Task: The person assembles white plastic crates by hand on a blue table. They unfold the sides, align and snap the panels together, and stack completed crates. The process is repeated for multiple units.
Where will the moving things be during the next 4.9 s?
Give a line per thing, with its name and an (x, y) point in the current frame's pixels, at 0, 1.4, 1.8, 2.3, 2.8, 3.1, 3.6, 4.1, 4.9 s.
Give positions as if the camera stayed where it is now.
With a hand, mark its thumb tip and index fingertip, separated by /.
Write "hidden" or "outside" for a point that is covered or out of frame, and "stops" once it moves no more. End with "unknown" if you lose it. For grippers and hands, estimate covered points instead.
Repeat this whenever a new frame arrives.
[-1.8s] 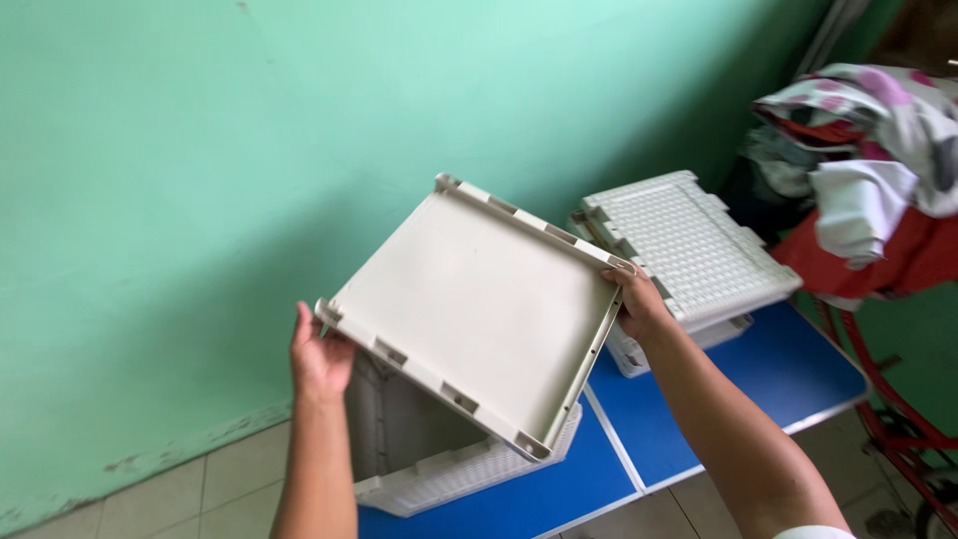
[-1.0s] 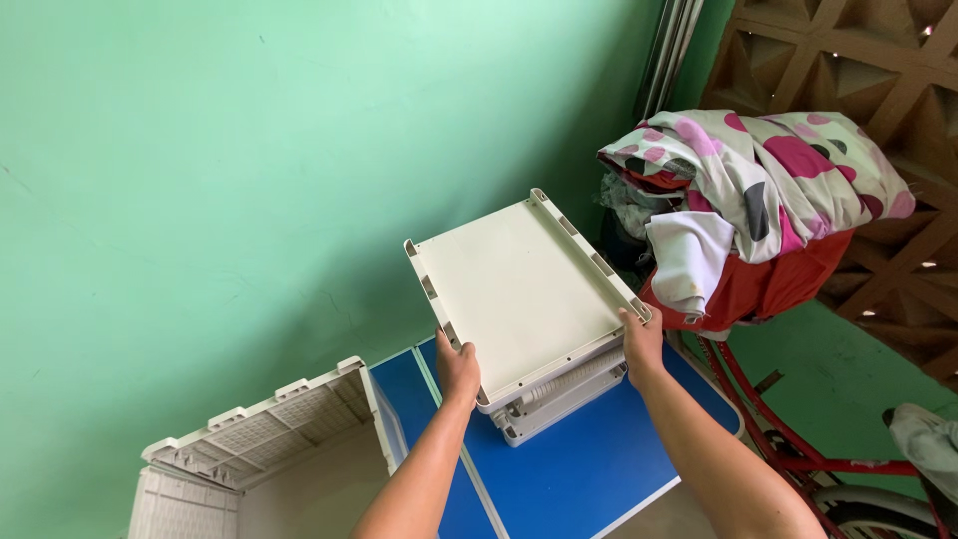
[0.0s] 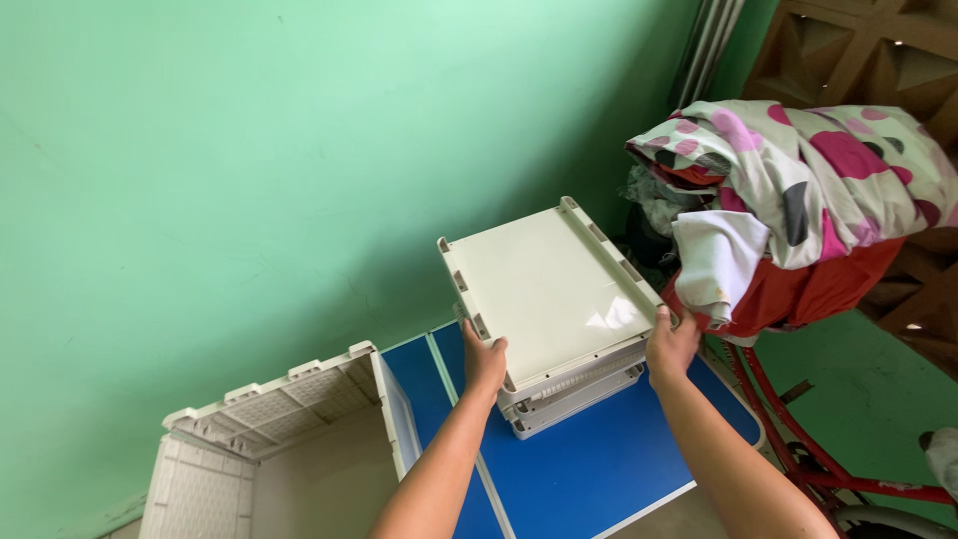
white plastic tray lid: (549, 296) (460, 309) stops
woven door panel with handle: (202, 491) (199, 494) (196, 496) (193, 489) (192, 505) (189, 497) (197, 485) (194, 489) (164, 491)
left hand: (503, 339)/(466, 319) outside/(190, 521) outside/(184, 524) outside/(185, 519) (191, 527)/(174, 497) (186, 530)/(175, 489) (190, 514)/(179, 478) (190, 515)/(181, 481) (161, 526)/(155, 493)
right hand: (661, 309)/(683, 307) (309, 488)/(317, 450) outside outside/(236, 520) (238, 433)/(220, 397) (245, 419)/(211, 385) (250, 417)/(215, 383) (253, 415)/(216, 382) (263, 412)/(227, 383)

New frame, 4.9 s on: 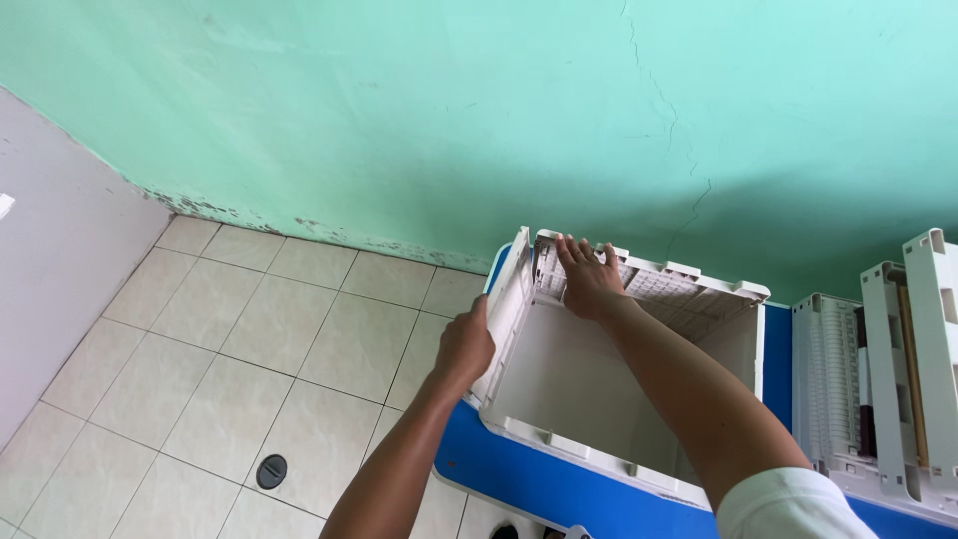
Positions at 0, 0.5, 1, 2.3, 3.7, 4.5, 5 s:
woven door panel with handle: (504, 307) (486, 307) (850, 352) outside outside stops
smooth white panel: (739, 359) (739, 359) (739, 359) (739, 359) (730, 385) (930, 312) outside
woven white side panel with tabs: (587, 457) (587, 457) (587, 457) hidden (585, 478) (593, 487) outside
left hand: (480, 327)/(481, 295) (480, 328)/(478, 283) (713, 324)/(688, 272) outside (664, 441)/(654, 420) (668, 428)/(651, 398) (899, 284)/(910, 266)
right hand: (577, 282)/(563, 234) (523, 277)/(504, 261) (918, 337)/(886, 312) outside (771, 436)/(770, 417) outside outside

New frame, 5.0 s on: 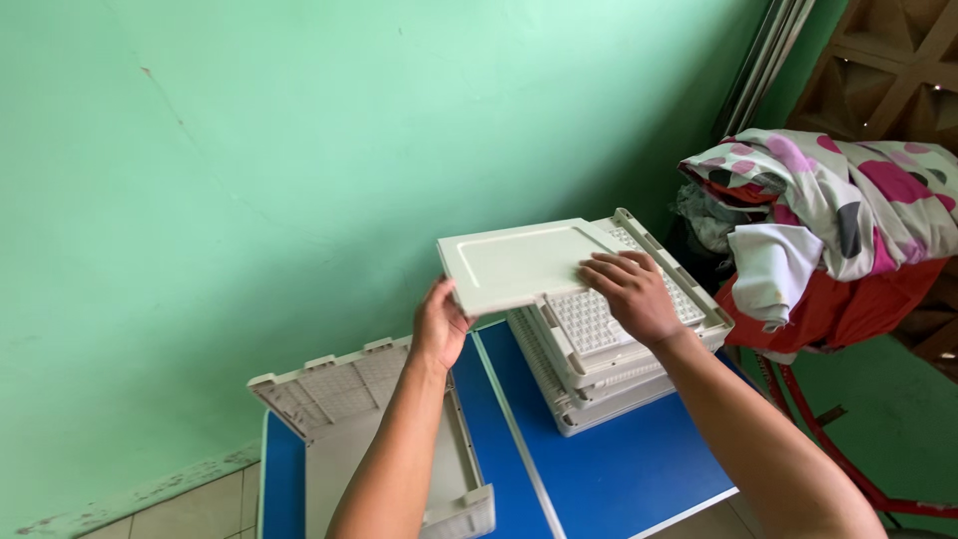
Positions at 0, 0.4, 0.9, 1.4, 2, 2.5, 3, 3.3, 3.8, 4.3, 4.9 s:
smooth white panel: (527, 265) (587, 267) (605, 264) (603, 274) (628, 255) (628, 255) (628, 255) (628, 255) (628, 255) hidden hidden
woven white side panel with tabs: (457, 520) (457, 520) (457, 520) (457, 520) (457, 520) outside outside outside outside outside outside
white plastic base tray: (374, 476) (374, 476) (374, 476) (374, 476) (374, 476) (374, 476) (374, 476) (374, 476) (396, 434) (419, 508) (389, 519)
left hand: (447, 278)/(463, 264) (505, 270)/(508, 250) (574, 295)/(552, 277) (557, 310)/(544, 290) (429, 408)/(418, 391) (393, 522)/(380, 508) (388, 524)/(377, 504) outside/(334, 507) outside (360, 522)/outside (473, 485)/(480, 478)
right hand: (594, 283)/(577, 270) (674, 241)/(678, 245) (647, 289)/(649, 287) (663, 292)/(657, 303) (502, 393)/(507, 377) (470, 488)/(475, 470) (477, 490)/(487, 433) (493, 494)/(498, 463) (497, 493)/(491, 469) (488, 484)/(486, 456) (480, 482)/(482, 456)

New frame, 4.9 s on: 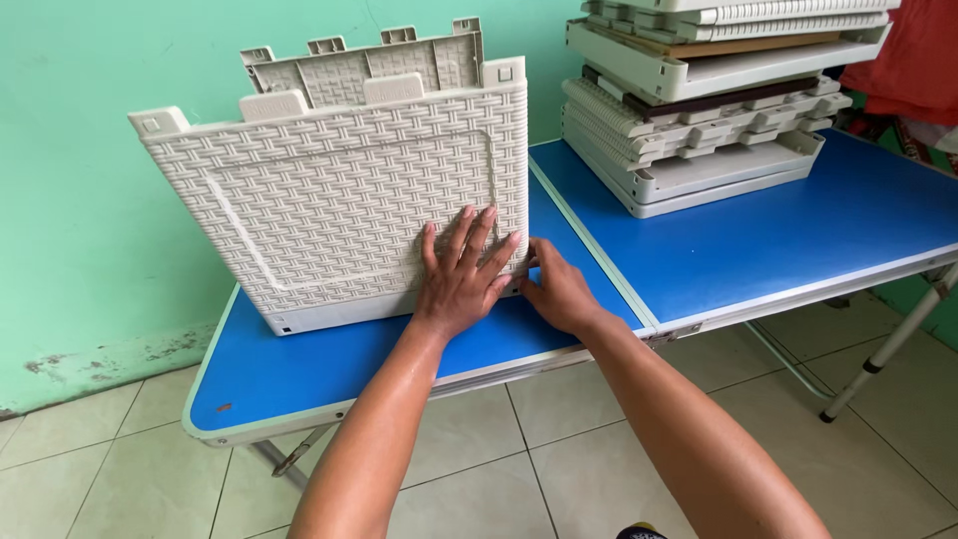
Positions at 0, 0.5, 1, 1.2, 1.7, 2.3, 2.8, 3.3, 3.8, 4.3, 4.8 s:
woven white side panel with tabs: (352, 202) (349, 202) (353, 205) (354, 208) (352, 208) (346, 199) (386, 199) (420, 196) stops
white plastic base tray: (382, 307) (383, 310) (417, 303) (419, 306) (420, 309) (419, 307) (412, 306) (433, 307) (428, 304) (432, 304) (437, 304)
left hand: (509, 278)/(519, 238) (518, 259)/(515, 213) (520, 161)/(460, 100) (518, 163)/(461, 105) (508, 153)/(458, 102) (494, 144)/(445, 84) (271, 272)/(234, 267) (318, 299)/(312, 295) (318, 301)/(313, 290) (324, 303)/(314, 301) (322, 301)/(314, 301)
right hand: (520, 286)/(525, 247) (521, 282)/(529, 253) (524, 289)/(530, 258) (522, 288)/(528, 258) (523, 288)/(529, 257) (520, 286)/(534, 271) (525, 276)/(540, 263) (535, 258)/(569, 222) (331, 327)/(355, 333) (329, 339)/(362, 338) (328, 341)/(359, 341)

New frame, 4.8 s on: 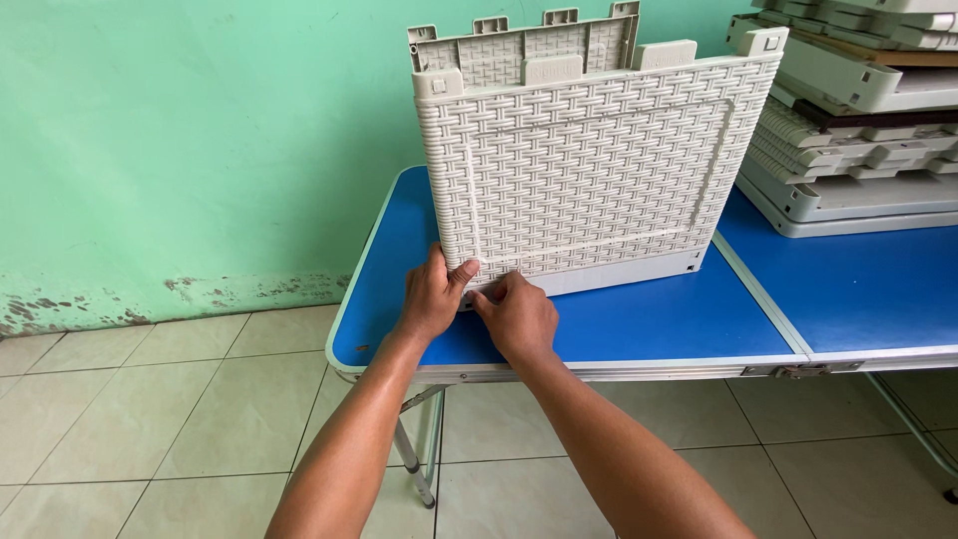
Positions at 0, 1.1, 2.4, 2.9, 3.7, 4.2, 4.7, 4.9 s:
woven white side panel with tabs: (590, 175) (585, 173) (544, 177) (533, 173) (543, 166) outside outside outside
white plastic base tray: (587, 280) (584, 283) (557, 283) (557, 282) (591, 114) stops
left hand: (475, 260)/(461, 260) (478, 255)/(460, 255) (490, 271)/(429, 243) (491, 275)/(412, 227) (495, 271)/(422, 233) outside/(545, 5) outside outside
right hand: (471, 300)/(497, 304) (500, 285)/(506, 292) (671, 265)/(675, 234) (670, 252)/(676, 230) (703, 228)/(702, 215) outside outside outside

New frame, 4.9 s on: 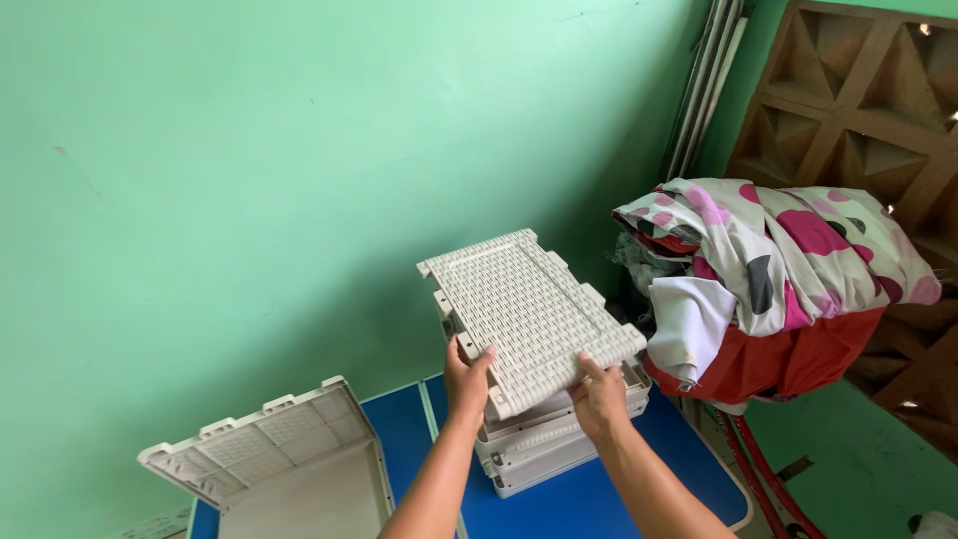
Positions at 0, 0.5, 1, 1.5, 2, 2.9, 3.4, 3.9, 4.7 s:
woven white side panel with tabs: (527, 317) (539, 330) (551, 335) (551, 335) (551, 335) (551, 335) (551, 335) hidden hidden
woven white side panel with tabs: (262, 445) (262, 445) (262, 445) (299, 436) (281, 453) outside (314, 522) (330, 453) (316, 462)
white plastic base tray: (302, 506) (302, 506) (302, 506) (302, 506) outside outside (348, 517) outside outside
left hand: (493, 349)/(466, 331) (492, 354)/(465, 337) (438, 392)/(421, 374) (234, 456)/(211, 422) (182, 486)/(166, 479) outside outside outside/(243, 528) outside
right hand: (584, 355)/(591, 345) (571, 371)/(578, 380) (588, 388)/(601, 406) (378, 470)/(391, 459) (313, 519)/(333, 500) outside outside outside outside

